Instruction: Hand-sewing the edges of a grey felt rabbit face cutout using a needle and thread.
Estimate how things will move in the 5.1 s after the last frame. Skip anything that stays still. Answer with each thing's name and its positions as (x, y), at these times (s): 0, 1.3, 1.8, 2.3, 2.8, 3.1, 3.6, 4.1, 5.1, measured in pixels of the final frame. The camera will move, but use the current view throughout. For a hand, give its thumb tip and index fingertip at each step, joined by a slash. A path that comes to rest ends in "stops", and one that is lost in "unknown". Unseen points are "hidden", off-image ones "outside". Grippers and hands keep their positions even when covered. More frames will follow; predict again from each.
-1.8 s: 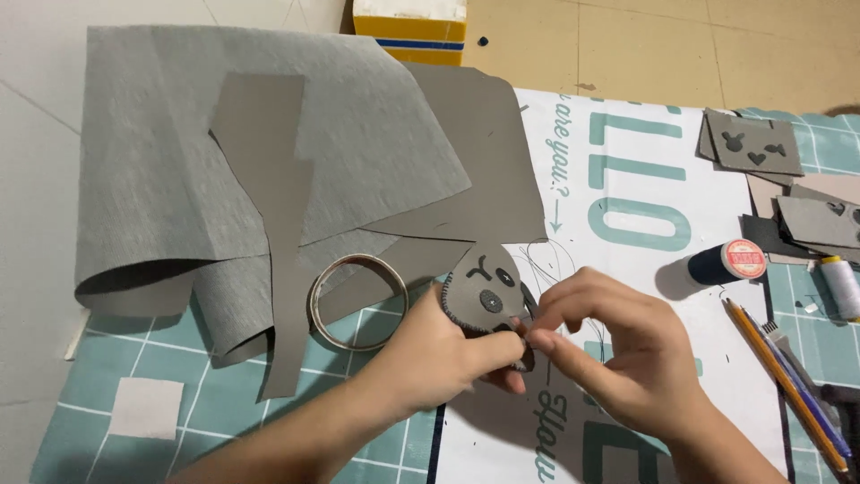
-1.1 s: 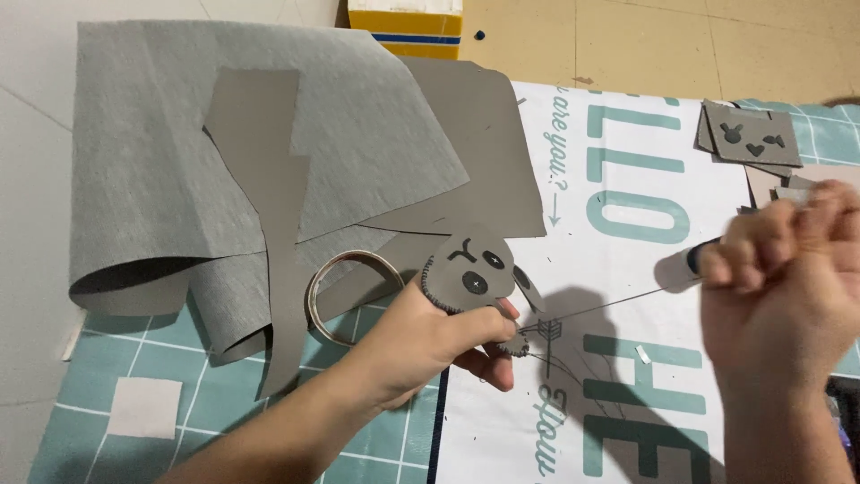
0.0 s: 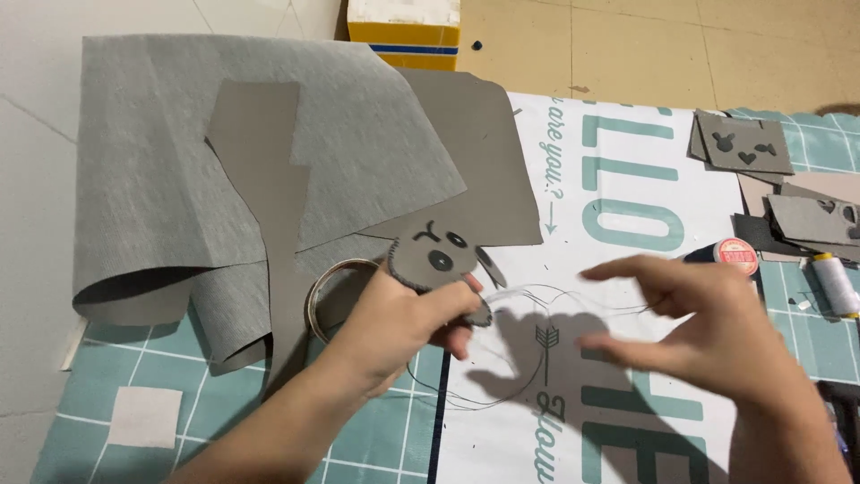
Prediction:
grey felt rabbit face cutout: (439, 258) (450, 275) (454, 269) (465, 270) (483, 288) (465, 268) (478, 284) (486, 295) (471, 270)
sewing needle with black thread: (564, 298) (563, 294) (531, 309) (525, 313) (557, 332) (582, 306) (612, 288) (632, 305) (536, 310)
left hand: (481, 300)/(475, 286) (490, 321)/(496, 326) (498, 312)/(506, 318) (503, 307)/(501, 312) (529, 330)/(586, 331) (516, 303)/(552, 314) (517, 316)/(545, 328) (522, 347)/(525, 359) (517, 304)/(515, 293)
right hand: (586, 343)/(590, 292) (822, 224)/(849, 221) (541, 328)/(528, 311) (537, 336)/(531, 323) (568, 316)/(553, 301) (599, 360)/(592, 345) (674, 239)/(657, 256) (787, 203)/(754, 221) (542, 322)/(549, 327)

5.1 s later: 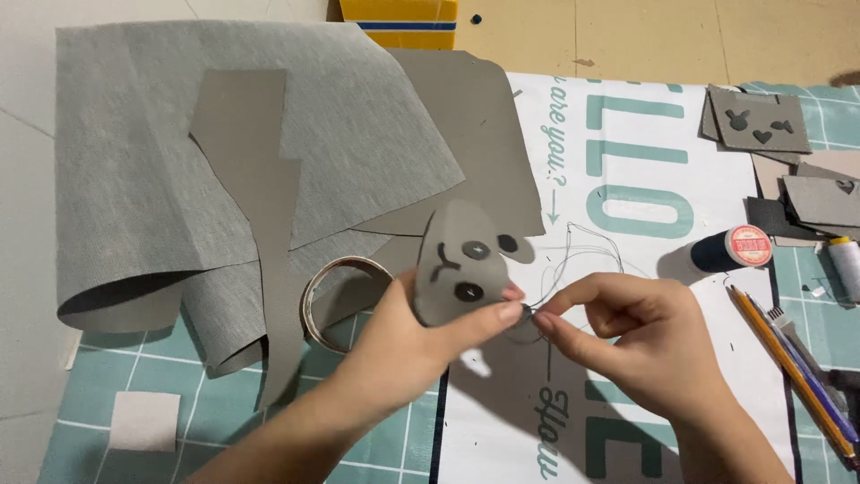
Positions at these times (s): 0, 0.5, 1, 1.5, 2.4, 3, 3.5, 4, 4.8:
grey felt rabbit face cutout: (465, 272) (477, 291) (485, 293) (486, 301) (488, 299) (490, 305) (493, 306) (494, 308) (486, 296)
sewing needle with black thread: (535, 309) (545, 310) (548, 310) (552, 317) (634, 275) (659, 285) (668, 286) (669, 289) (654, 254)
left hand: (513, 308)/(512, 295) (522, 328)/(530, 307) (528, 336)/(537, 319) (531, 341)/(537, 323) (531, 347)/(535, 351) (533, 353)/(534, 354) (534, 357)/(540, 352) (537, 362)/(541, 356) (531, 342)/(537, 340)
right hand: (542, 322)/(549, 326) (549, 324)/(546, 311) (570, 328)/(548, 318) (561, 329)/(565, 330) (668, 238)/(682, 240) (744, 224)/(754, 230) (759, 226)/(760, 237) (771, 228)/(762, 241) (705, 230)/(728, 210)

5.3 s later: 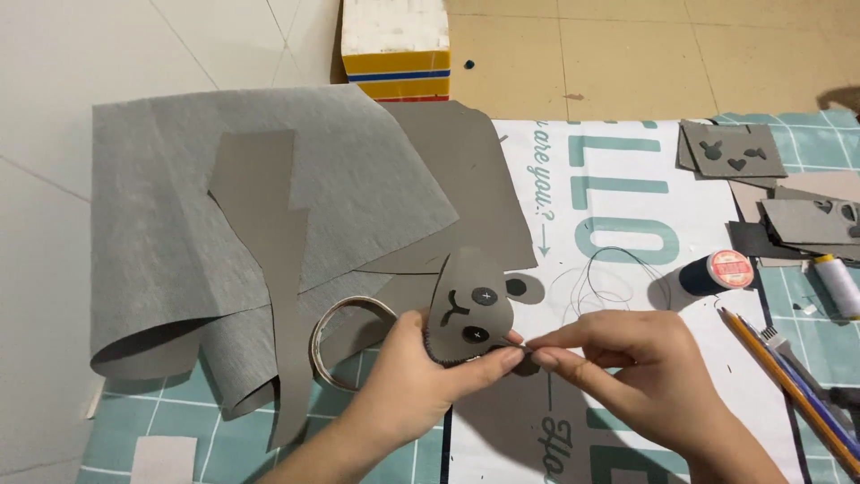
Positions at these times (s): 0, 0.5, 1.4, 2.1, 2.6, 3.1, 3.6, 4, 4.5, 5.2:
grey felt rabbit face cutout: (476, 312) (481, 293) (493, 270) (499, 265) (495, 268) (475, 281) (464, 296) (462, 316) (464, 329) (493, 410)
sewing needle with black thread: (532, 347) (574, 300) (589, 282) (588, 281) (587, 280) (573, 289) (571, 289) (567, 303) (575, 314) (580, 379)
left hand: (515, 356)/(509, 337) (485, 306)/(471, 326) (485, 313)/(488, 275) (464, 288)/(467, 273) (480, 311)/(467, 275) (501, 339)/(490, 290) (496, 329)/(497, 319) (506, 359)/(512, 341) (510, 361)/(513, 355) (499, 368)/(525, 376)
right hand: (541, 361)/(531, 355) (554, 340)/(543, 356) (555, 306)/(552, 326) (561, 301)/(561, 323) (554, 304)/(549, 318) (540, 323)/(535, 329) (541, 328)/(545, 338) (541, 351)/(547, 369) (614, 319)/(573, 281) (615, 373)/(584, 379)

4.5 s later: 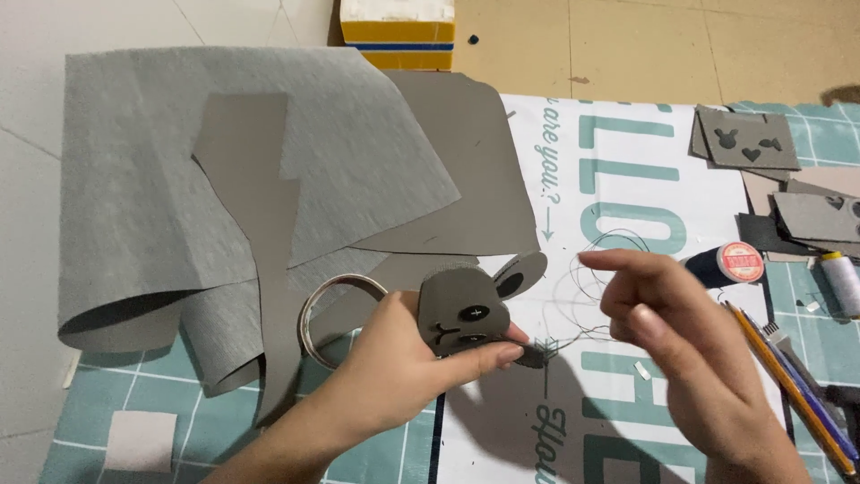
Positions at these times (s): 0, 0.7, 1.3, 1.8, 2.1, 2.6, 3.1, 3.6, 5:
grey felt rabbit face cutout: (468, 315) (504, 407) (499, 405) (491, 403) (492, 406) (481, 360) (471, 404) (472, 401) (462, 318)
sewing needle with black thread: (586, 302) (591, 372) (587, 375) (583, 381) (581, 385) (580, 374) (584, 404) (583, 407) (536, 354)
left hand: (517, 350)/(519, 344) (514, 361)/(538, 369) (509, 368)/(541, 377) (508, 365)/(549, 380) (510, 365)/(547, 382) (535, 376)/(534, 367) (525, 385)/(549, 398) (524, 384)/(553, 394) (521, 372)/(512, 361)
right hand: (629, 310)/(586, 267) (629, 368)/(595, 373) (613, 368)/(582, 365) (603, 373)/(582, 368) (616, 370)/(584, 373) (590, 362)/(589, 362) (627, 388)/(596, 390) (626, 401)/(596, 389) (549, 364)/(542, 363)

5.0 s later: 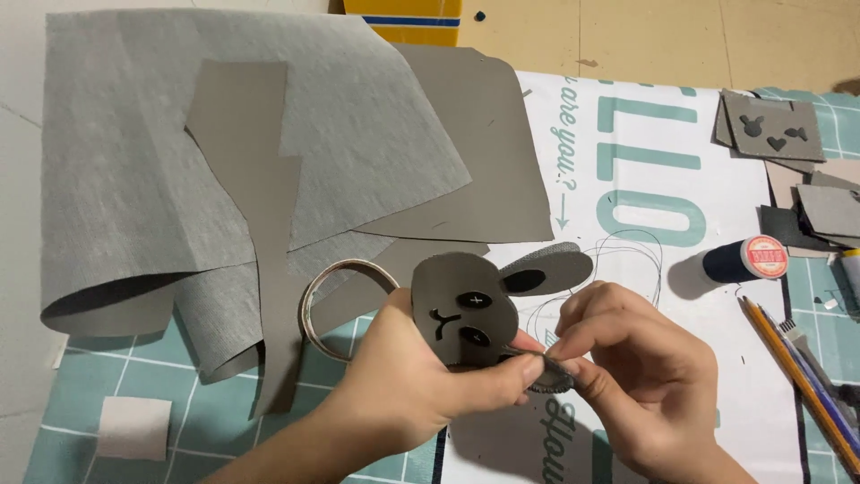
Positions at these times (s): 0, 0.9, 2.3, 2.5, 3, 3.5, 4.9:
grey felt rabbit face cutout: (473, 309) (462, 281) (457, 273) (460, 275) (458, 279) (449, 264) (477, 289)
sewing needle with black thread: (551, 350) (539, 324) (542, 312) (549, 314) (544, 315) (533, 296) (540, 327)
left hand: (536, 369)/(525, 357) (516, 322)/(507, 325) (520, 309)/(515, 310) (521, 313)/(513, 313) (524, 315)/(518, 316) (508, 297)/(503, 291) (531, 332)/(516, 337)
right hand: (565, 361)/(556, 360) (540, 329)/(532, 324) (542, 324)/(531, 310) (544, 327)/(535, 314) (544, 324)/(534, 316) (596, 303)/(566, 321) (547, 341)/(542, 322)

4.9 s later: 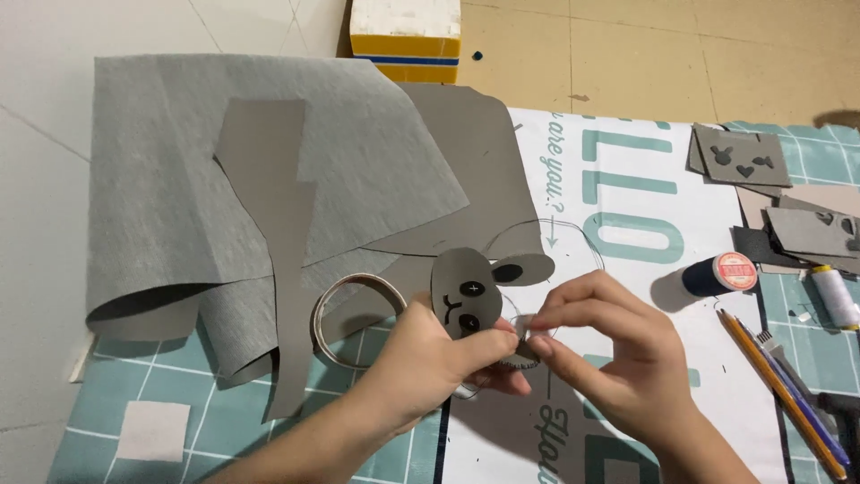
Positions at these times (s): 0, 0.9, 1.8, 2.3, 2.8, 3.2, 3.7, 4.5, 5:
grey felt rabbit face cutout: (472, 296) (474, 300) (452, 277) (449, 273) (406, 244) (445, 269) (447, 276) (456, 284) (463, 290)
sewing needle with black thread: (527, 328) (520, 340) (600, 309) (536, 322) (569, 293) (612, 290) (621, 286) (549, 313) (554, 313)
left hand: (519, 333)/(506, 339) (513, 346)/(500, 349) (494, 318)/(484, 330) (490, 314)/(484, 319) (451, 269)/(443, 281) (488, 305)/(489, 300) (492, 315)/(486, 326) (496, 330)/(489, 339) (504, 336)/(494, 341)
right hand: (532, 340)/(529, 324) (545, 331)/(538, 355) (812, 246)/(834, 261) (587, 318)/(576, 285) (632, 318)/(628, 334) (705, 275)/(716, 310) (726, 247)/(710, 270) (643, 283)/(636, 265) (599, 334)/(603, 309)

